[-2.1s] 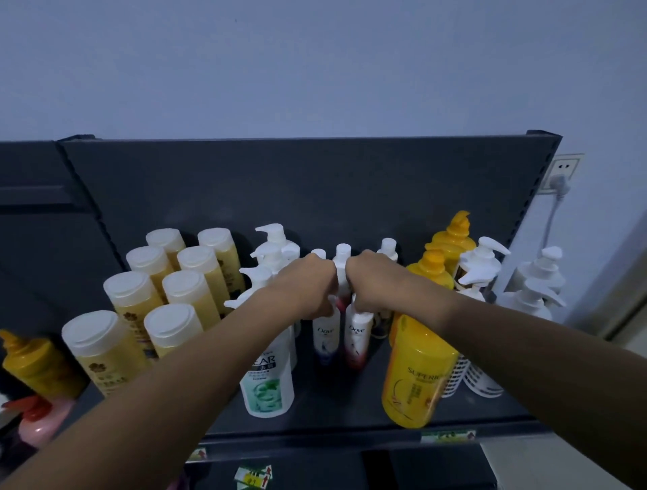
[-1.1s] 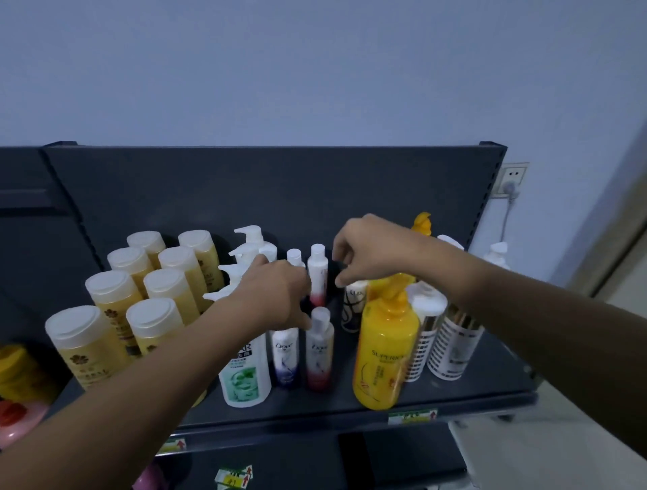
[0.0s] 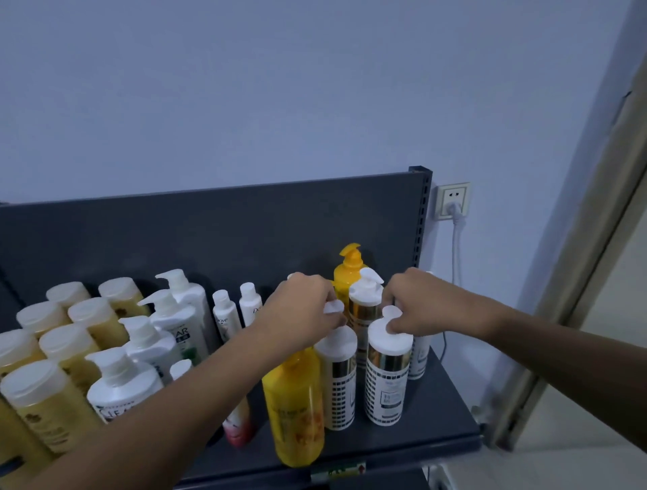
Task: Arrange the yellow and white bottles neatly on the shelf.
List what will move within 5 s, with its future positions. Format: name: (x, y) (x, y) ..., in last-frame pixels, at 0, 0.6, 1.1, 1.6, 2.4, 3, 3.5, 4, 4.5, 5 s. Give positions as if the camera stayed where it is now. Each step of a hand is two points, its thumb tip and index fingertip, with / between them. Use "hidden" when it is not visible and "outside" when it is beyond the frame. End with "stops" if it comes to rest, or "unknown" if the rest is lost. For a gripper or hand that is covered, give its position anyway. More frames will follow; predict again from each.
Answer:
large yellow pump bottle: (295, 404) (295, 404) (295, 404) (295, 404) (295, 404) (295, 404) (297, 403) (332, 395) (343, 392) (344, 387)
large yellow pump bottle: (312, 318) (312, 318) (312, 318) (312, 318) (319, 331) (314, 318) (316, 326) (338, 315) (346, 318) (334, 334)
large yellow pump bottle: (350, 277) (350, 277) (350, 277) (350, 277) (346, 279) (327, 275) (264, 285) stops
white pump bottle with gold band: (339, 376) (382, 390) (398, 387) (398, 380) stops
white pump bottle with gold band: (388, 372) (392, 327) (379, 327) stops
white pump bottle with gold band: (420, 352) (420, 352) (422, 324) (403, 290) (393, 270) stops
left hand: (345, 313)/(335, 308) (395, 323)/(382, 317) (414, 323)/(402, 316) (302, 282)/(304, 268) (325, 303)/(318, 286) (307, 287)/(282, 311) (307, 348)/(282, 335) (345, 343)/(320, 336) (345, 350)/(329, 323) (236, 320)/(236, 319)
right hand: (390, 324)/(397, 317) (379, 306)/(376, 292) (416, 293)/(408, 281) (400, 267)/(399, 253) (339, 258)/(336, 251) (315, 252)/(316, 235) (304, 301)/(320, 288) (330, 296)/(344, 285) (325, 303)/(335, 283) (280, 285)/(277, 280)

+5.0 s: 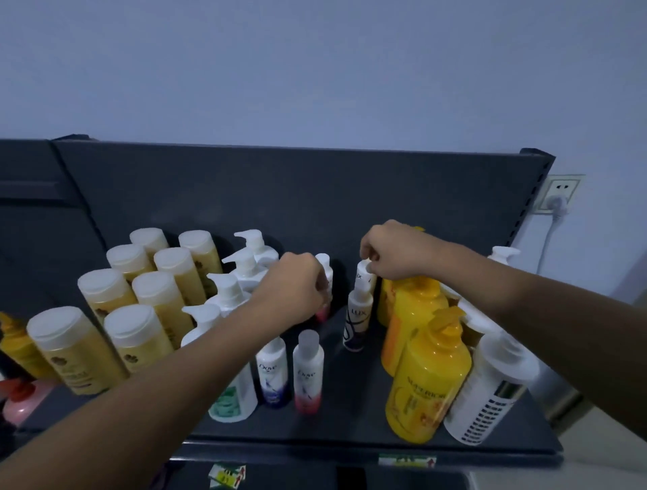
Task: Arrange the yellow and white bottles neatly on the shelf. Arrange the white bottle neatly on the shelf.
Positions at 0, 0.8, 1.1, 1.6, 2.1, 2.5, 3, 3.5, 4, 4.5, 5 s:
small white and blue Dove bottle: (297, 285) (297, 285) (297, 285) (297, 285) (297, 287) (297, 289) (293, 305) (288, 321) (289, 322) stops
small white and red Dove bottle: (325, 283) (325, 283) (325, 283) (325, 283) (323, 283) (321, 283) (323, 302) (319, 320) stops
small white Lux bottle: (357, 316) (358, 324) (367, 374) (362, 371) stops
small white Lux bottle: (366, 276) (368, 280) (371, 304) (372, 318) (363, 319) stops
left hand: (325, 294)/(324, 293) (370, 299)/(361, 294) (385, 331)/(365, 320) (380, 337)/(372, 323) (335, 302)/(331, 289) (303, 266)/(297, 254) (305, 282)/(293, 270) (297, 298)/(289, 286) (301, 301)/(291, 287) (300, 305)/(288, 289) (301, 310)/(285, 290)
right hand: (371, 264)/(364, 257) (365, 274)/(367, 271) (366, 298)/(368, 293) (368, 310)/(370, 303) (348, 281)/(355, 276) (328, 263)/(320, 254) (323, 287)/(332, 276) (319, 309)/(331, 298) (325, 308)/(336, 299) (320, 309)/(330, 297) (318, 312)/(334, 293)

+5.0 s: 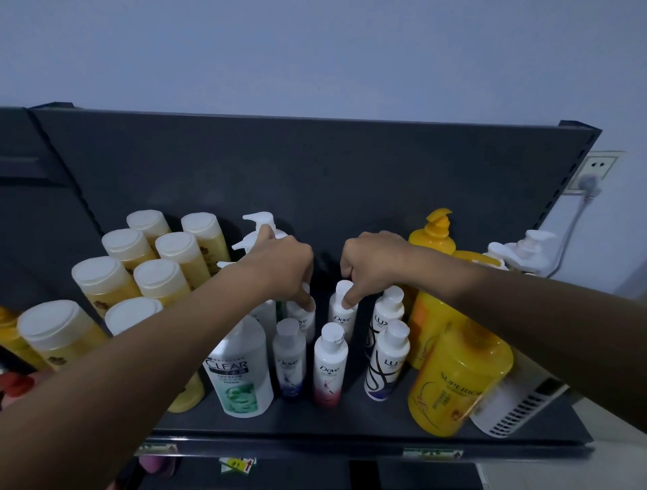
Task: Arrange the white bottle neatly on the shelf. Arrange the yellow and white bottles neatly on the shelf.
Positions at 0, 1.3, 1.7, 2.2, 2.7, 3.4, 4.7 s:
small white and red Dove bottle: (330, 366) (342, 371) (344, 373) (492, 347) stops
large yellow pump bottle: (458, 379) (458, 379) (458, 379) (458, 379) (459, 382) (465, 371) (472, 368)
large yellow pump bottle: (436, 319) (436, 319) (436, 319) (436, 319) (478, 282) (489, 285) (477, 280)
large yellow pump bottle: (432, 240) (432, 240) (432, 240) (432, 240) (432, 240) (445, 246) (434, 238)
left hand: (321, 301)/(301, 279) (309, 331)/(305, 309) (307, 331)/(302, 310) (339, 331)/(318, 289) (518, 389)/(499, 289) (524, 359)/(492, 286) (510, 347)/(469, 297)
right hand: (340, 304)/(356, 283) (339, 343)/(345, 326) (336, 345)/(351, 325) (439, 239)/(443, 237) (467, 286)/(475, 273) (443, 209)/(440, 193) (455, 286)/(470, 270)

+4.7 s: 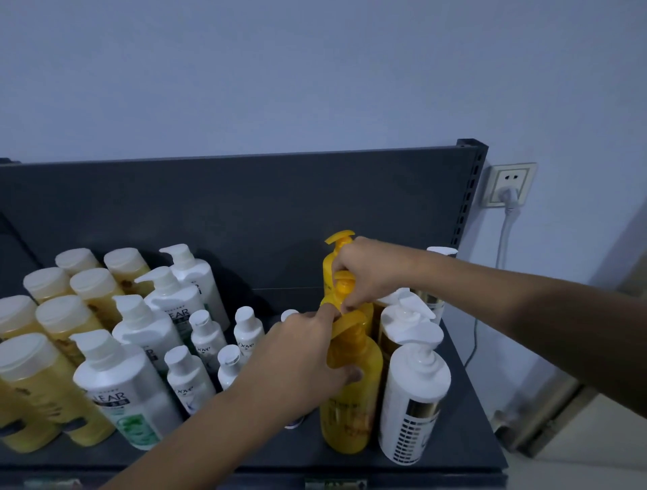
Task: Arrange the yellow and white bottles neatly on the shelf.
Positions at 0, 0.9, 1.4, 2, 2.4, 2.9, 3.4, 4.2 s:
large yellow pump bottle: (346, 302) (361, 304) stops
white pump bottle with gold band: (412, 402) (414, 407) (411, 407) (418, 398) (423, 397) stops
white pump bottle with gold band: (401, 328) (401, 328) (413, 316) (429, 325) (432, 323) (422, 313) stops
white pump bottle with gold band: (392, 298) (392, 298) (392, 298) (392, 298) (392, 298) (390, 304) (390, 303) (406, 287)
white pump bottle with gold band: (433, 299) (433, 299) (433, 299) (433, 299) (433, 299) (433, 281) (426, 278) (415, 257)
left hand: (366, 369)/(338, 319) (437, 369)/(407, 286) (450, 358)/(426, 323) (453, 342)/(429, 315) (457, 344)/(435, 316) (408, 274)/(405, 250) (395, 278)/(399, 266) (416, 269)/(416, 252)
right hand: (344, 308)/(356, 291) (371, 266)/(377, 255) (415, 311)/(430, 311) (419, 306)/(441, 307) (419, 311)/(436, 310) (429, 270)/(432, 256) (423, 266)/(423, 252) (407, 249)/(401, 242)

